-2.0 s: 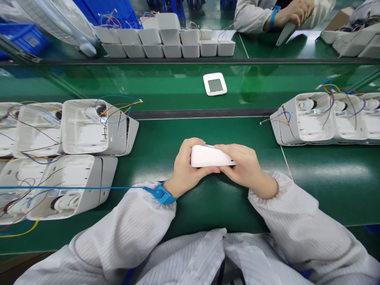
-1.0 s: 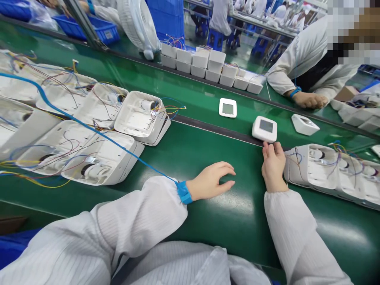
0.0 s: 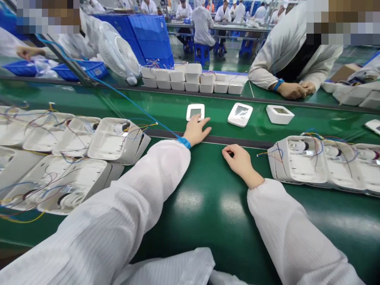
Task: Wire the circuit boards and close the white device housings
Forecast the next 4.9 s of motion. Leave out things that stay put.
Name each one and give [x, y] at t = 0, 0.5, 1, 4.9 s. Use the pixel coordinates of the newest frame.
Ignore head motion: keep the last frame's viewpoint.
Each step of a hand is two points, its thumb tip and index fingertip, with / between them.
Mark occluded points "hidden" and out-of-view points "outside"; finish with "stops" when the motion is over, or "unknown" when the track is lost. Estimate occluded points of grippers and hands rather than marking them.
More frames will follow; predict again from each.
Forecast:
white display cover with circuit board: [195, 112] [189, 113] [197, 144] hidden
left hand: [210, 129]/[208, 119] [200, 123]/[196, 116] [189, 153]/[189, 145] unknown
right hand: [225, 152]/[222, 153] [226, 152]/[223, 154] [217, 155]/[215, 152] unknown

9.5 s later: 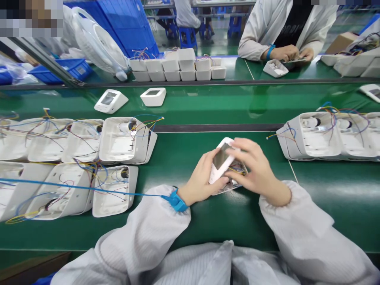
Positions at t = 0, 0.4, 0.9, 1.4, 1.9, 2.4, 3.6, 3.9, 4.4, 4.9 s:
white display cover with circuit board: [222, 160] [215, 162] [214, 164] [212, 162] [215, 162] [217, 163] [220, 162] [222, 164] [230, 173] [237, 186]
left hand: [228, 180]/[222, 150] [221, 189]/[218, 151] [219, 191]/[217, 151] [214, 187]/[217, 153] [216, 187]/[222, 155] [219, 188]/[223, 155] [223, 186]/[222, 153] [227, 189]/[225, 154] [233, 197]/[233, 162] [229, 204]/[245, 179]
right hand: [229, 169]/[226, 155] [230, 167]/[232, 168] [228, 170]/[228, 170] [222, 168]/[221, 168] [225, 168]/[224, 172] [225, 168]/[225, 172] [231, 185]/[229, 190] [227, 178]/[227, 180] [234, 172]/[230, 173] [240, 153]/[237, 154]

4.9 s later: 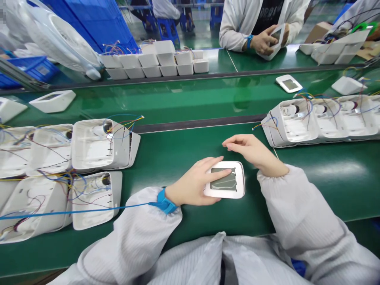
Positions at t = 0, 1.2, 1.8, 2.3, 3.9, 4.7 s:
white display cover with circuit board: [225, 179] [222, 166] [219, 172] [224, 176] [210, 153] [205, 169]
white base housing with wires: [226, 186] [223, 170] [214, 158] [218, 162] [214, 137] [205, 159]
left hand: [219, 198]/[231, 171] [218, 179]/[215, 152] [205, 161]/[205, 156] [208, 169]/[208, 159] unknown
right hand: [225, 145]/[222, 147] [212, 150]/[214, 139] [213, 155]/[210, 144] [211, 151]/[217, 150] [208, 160]/[210, 142] [207, 167]/[203, 149]

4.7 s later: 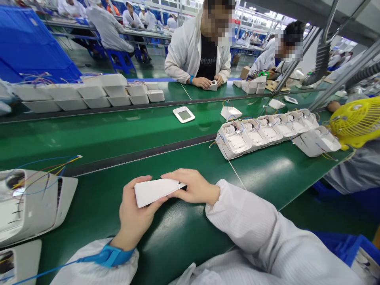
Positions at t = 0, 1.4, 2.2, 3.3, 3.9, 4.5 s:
white display cover with circuit board: [159, 199] [148, 174] [42, 140] stops
white base housing with wires: [157, 190] [149, 181] [45, 148] stops
white display cover with circuit board: [183, 115] [183, 115] [175, 117] [171, 172] [143, 179] [175, 188]
white base housing with wires: [231, 113] [231, 113] [231, 113] [202, 118] [177, 166] [182, 200]
left hand: [165, 191]/[145, 178] [176, 197]/[163, 173] [186, 192]/[183, 184] [140, 187]/[151, 173] [113, 193]/[125, 172] [158, 203]/[167, 184]
right hand: [165, 196]/[160, 178] [189, 154]/[192, 159] [144, 137]/[149, 130] [185, 128]/[192, 118] [187, 158]/[192, 163] [209, 186]/[203, 191]

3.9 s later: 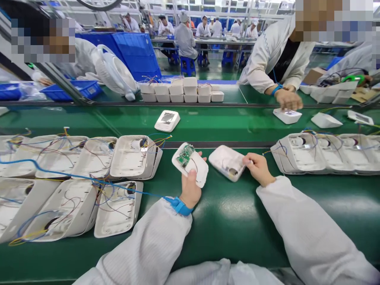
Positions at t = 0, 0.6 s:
white display cover with circuit board: [190, 164] [212, 181]
white base housing with wires: [227, 162] [241, 195]
left hand: [194, 168]/[198, 155] [222, 188]/[227, 175]
right hand: [243, 158]/[246, 164] [271, 192]/[258, 194]

